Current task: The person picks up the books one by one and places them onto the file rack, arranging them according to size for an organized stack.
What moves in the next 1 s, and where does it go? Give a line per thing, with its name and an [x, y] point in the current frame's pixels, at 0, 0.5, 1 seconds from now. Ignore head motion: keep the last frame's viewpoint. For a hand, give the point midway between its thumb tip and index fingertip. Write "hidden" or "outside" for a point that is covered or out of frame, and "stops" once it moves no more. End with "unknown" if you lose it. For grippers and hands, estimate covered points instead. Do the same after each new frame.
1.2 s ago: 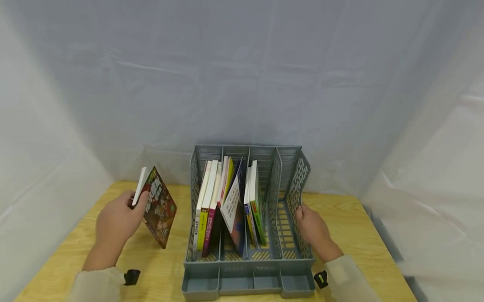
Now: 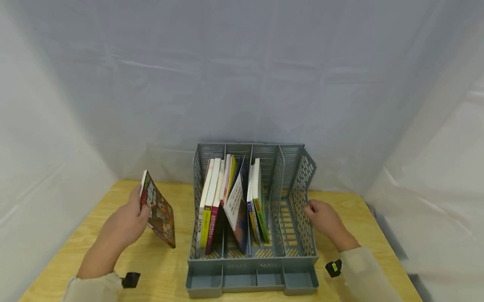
red illustrated paperback book: [158, 210] [157, 206] [134, 159]
left hand: [140, 191] [131, 187] [98, 175]

